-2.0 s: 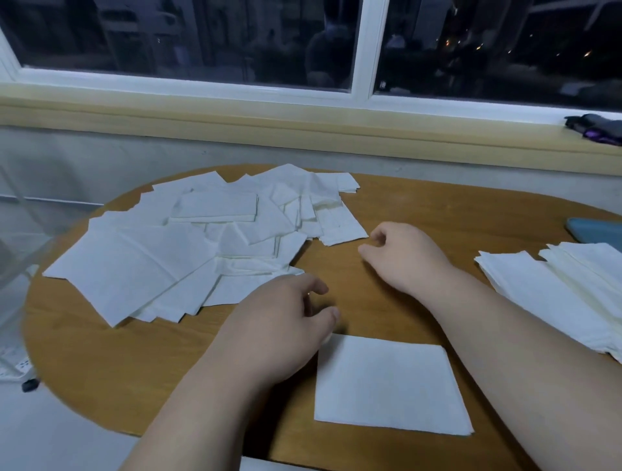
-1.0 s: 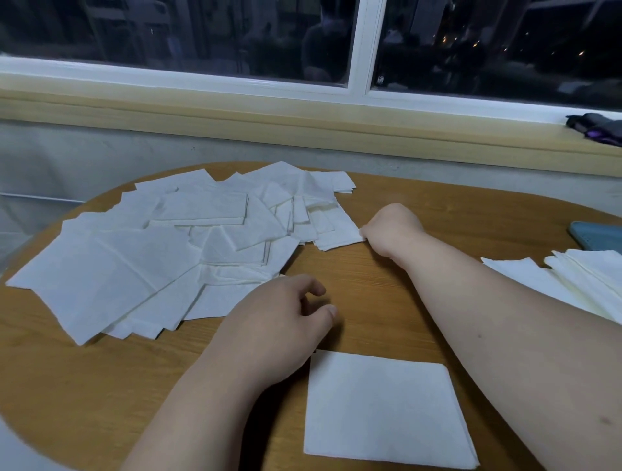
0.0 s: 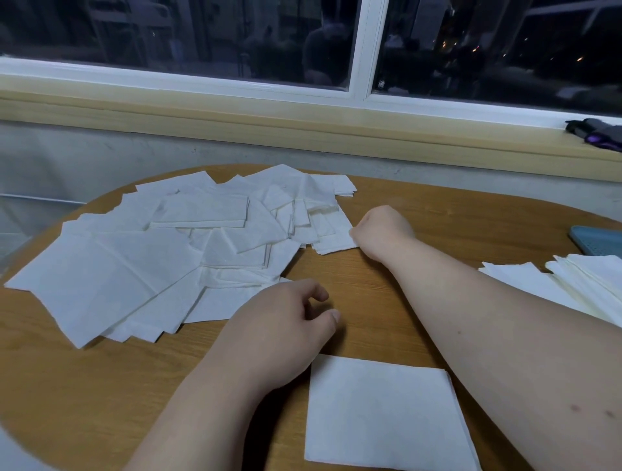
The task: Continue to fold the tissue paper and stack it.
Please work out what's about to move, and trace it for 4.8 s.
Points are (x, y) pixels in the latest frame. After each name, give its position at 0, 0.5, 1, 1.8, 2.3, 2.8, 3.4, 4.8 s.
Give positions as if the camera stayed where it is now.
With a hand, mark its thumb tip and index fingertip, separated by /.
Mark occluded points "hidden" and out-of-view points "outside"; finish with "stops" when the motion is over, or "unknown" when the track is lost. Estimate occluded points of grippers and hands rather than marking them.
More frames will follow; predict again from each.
white folded tissue: (332, 231) (346, 231) (407, 276) (427, 314) (422, 387) (392, 410) (390, 416) (390, 416)
white creased tissue: hidden hidden (349, 233) (349, 233) (349, 233) (349, 233) (349, 233) (373, 238)
left hand: (340, 306)/(331, 296) (341, 307)/(331, 297) (354, 312)/(347, 300) (382, 317)/(368, 252) (390, 365)/(389, 341) (337, 366)/(301, 383) (338, 338)/(316, 331) (346, 304)/(333, 304)
right hand: (363, 232)/(364, 241) (384, 228)/(374, 237) (449, 277)/(443, 289) (458, 316)/(461, 324) (462, 354)/(463, 333) (431, 363)/(429, 324) (389, 319)/(388, 301) (405, 262)/(395, 261)

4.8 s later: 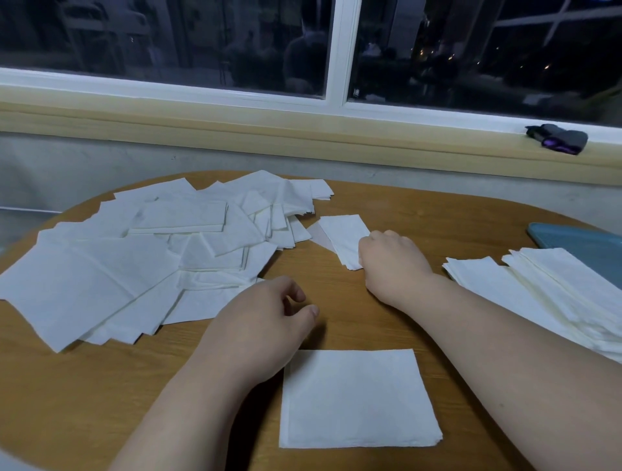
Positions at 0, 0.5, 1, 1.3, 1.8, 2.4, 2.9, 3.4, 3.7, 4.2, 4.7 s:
white creased tissue: (346, 239) (352, 242) (357, 247) (355, 243) (353, 243) (354, 246) (390, 283) (382, 353) (369, 360) (428, 390) (504, 413)
left hand: (317, 300)/(306, 300) (324, 301)/(312, 302) (327, 301)/(316, 303) (329, 302)/(317, 304) (331, 303)/(319, 303) (329, 302)/(317, 304) (348, 287)/(303, 225) (354, 300)/(364, 288) (343, 300)/(336, 282) outside/(416, 386) outside/(470, 420)
right hand: (375, 260)/(366, 259) (383, 254)/(371, 256) (388, 252)/(377, 252) (348, 271)/(360, 267) (366, 265)/(366, 274) (372, 246)/(370, 255) (424, 274)/(431, 291) (490, 271)/(450, 268) (414, 331)/(424, 273) (449, 338)/(443, 303) (514, 371)/(501, 342)

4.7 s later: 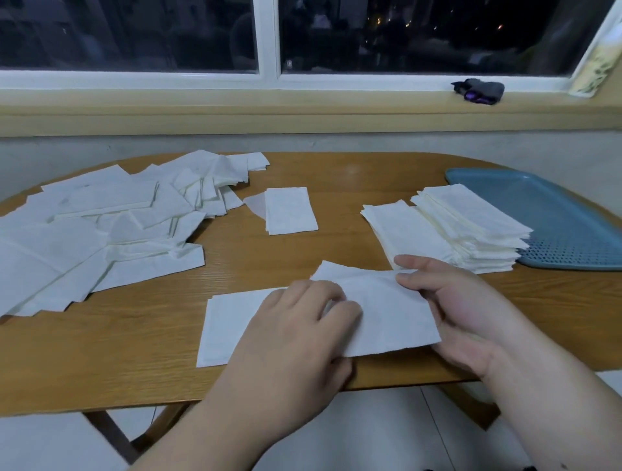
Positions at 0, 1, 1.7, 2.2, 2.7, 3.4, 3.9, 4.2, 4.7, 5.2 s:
white creased tissue: (381, 311) (401, 315) (410, 343) (395, 335) (292, 295) (267, 322) (285, 325) (285, 325) (285, 325) hidden
white folded tissue: (290, 210) (290, 210) (290, 210) (290, 210) (290, 210) (290, 210) (290, 210) (282, 203) (308, 224) (296, 308)
left hand: (340, 360)/(350, 318) (383, 309)/(380, 266) (403, 413)/(405, 363) (379, 315)/(377, 315) (260, 275)/(257, 263) (235, 301)/(228, 268) (253, 264)/(247, 249) (260, 253)/(257, 244) (264, 240)/(257, 208) (257, 275)/(266, 235)
right hand: (392, 279)/(386, 260) (435, 306)/(422, 293) (437, 394)/(422, 350) (425, 308)/(427, 305) (330, 277)/(326, 272) (293, 291)/(292, 262) (262, 229)/(272, 217) (280, 220)/(279, 229) (311, 198)/(309, 207) (333, 258)/(336, 260)

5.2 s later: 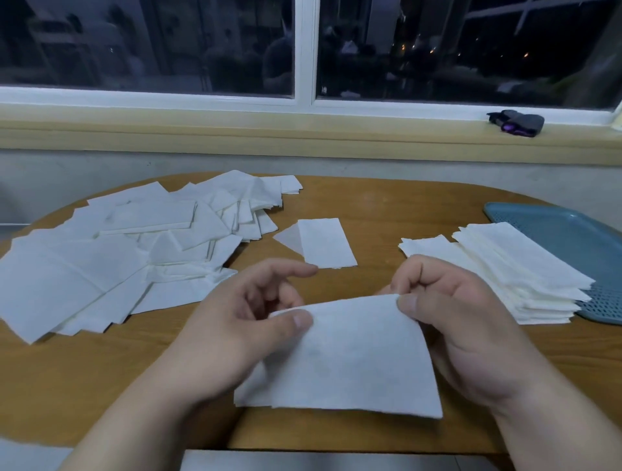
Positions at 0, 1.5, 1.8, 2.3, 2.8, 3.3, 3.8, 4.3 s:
white folded tissue: (345, 357) (306, 368) stops
white tissue with bent corner: (321, 242) (302, 237) (306, 235) (328, 246) (331, 313) (345, 313) (343, 313) (341, 298)
left hand: (312, 324)/(318, 277) (278, 292)/(277, 278) (280, 288)/(278, 278) (283, 285)/(279, 262) (291, 248)/(292, 243) (309, 278)/(313, 289) (315, 288)/(314, 296) (299, 278)/(306, 286)
right hand: (394, 312)/(396, 313) (319, 254)/(318, 263) (329, 227)/(326, 238) (342, 233)/(339, 241) (348, 308)/(352, 296) (375, 298)/(375, 295) (363, 304)/(359, 286) (369, 274)/(349, 271)

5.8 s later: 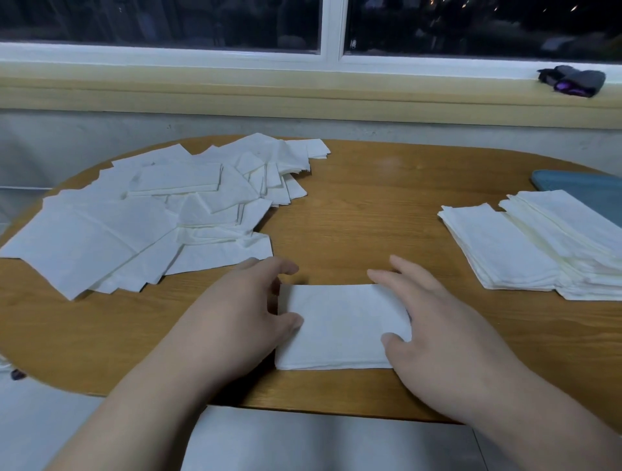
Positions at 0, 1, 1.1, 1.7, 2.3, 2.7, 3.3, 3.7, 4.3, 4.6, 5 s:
white tissue with bent corner: (342, 326) (355, 338) (355, 338) (355, 338) (355, 338) hidden hidden hidden hidden hidden hidden
white folded tissue: (231, 190) (231, 190) (231, 190) (219, 188) (334, 260) (350, 321) (349, 331) (364, 326) stops
white folded tissue: (177, 178) (177, 178) (177, 178) (177, 178) (177, 178) (177, 178) (177, 178) (177, 178) (173, 180) (180, 175) (275, 233)
left hand: (306, 309)/(305, 259) (219, 242)/(211, 226) (208, 239)/(200, 223) (193, 223)/(188, 212) (261, 229)/(266, 235) (302, 290)/(300, 293) (300, 294)/(296, 252) (212, 254)/(207, 233) (164, 229)/(166, 223) (162, 223)/(166, 216) (204, 224)/(176, 172)
right hand: (383, 322)/(368, 256) (231, 217)/(230, 203) (213, 208)/(218, 194) (224, 180)/(227, 194) (356, 206)/(348, 219) (382, 275)/(382, 251) (363, 277)/(363, 247) (230, 206)/(230, 196) (198, 185)/(202, 188) (201, 165)/(206, 177) (273, 192)/(260, 195)

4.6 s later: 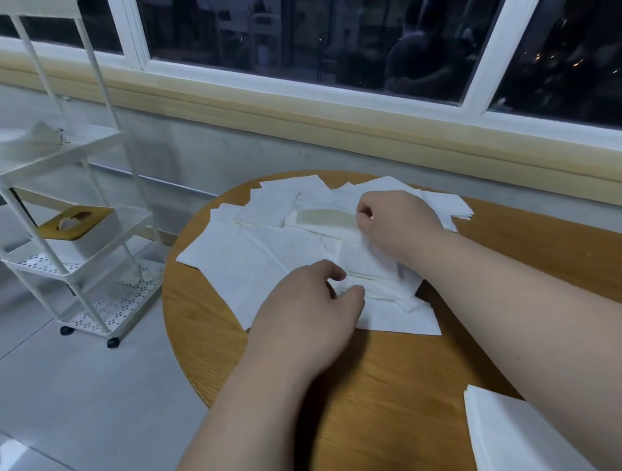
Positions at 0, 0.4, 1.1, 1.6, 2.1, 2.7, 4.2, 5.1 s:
white folded tissue: (332, 213) (466, 315) (515, 439) (492, 442) (499, 442) (499, 442) hidden hidden
white folded tissue: hidden (331, 218) (331, 218) (331, 218) (331, 218) (315, 213) (582, 470) (545, 442)
left hand: (356, 278)/(348, 265) (440, 307)/(402, 235) (540, 415)/(540, 405) (519, 403)/(502, 366) (402, 310)/(388, 293) (352, 273)/(342, 263) (525, 459)/(469, 459) (390, 283)/(380, 276)
right hand: (368, 211)/(367, 223) (528, 289)/(522, 293) outside (614, 431)/(599, 399) (406, 266)/(401, 251) (345, 229)/(346, 233) (593, 416)/(583, 384) (399, 241)/(397, 228)

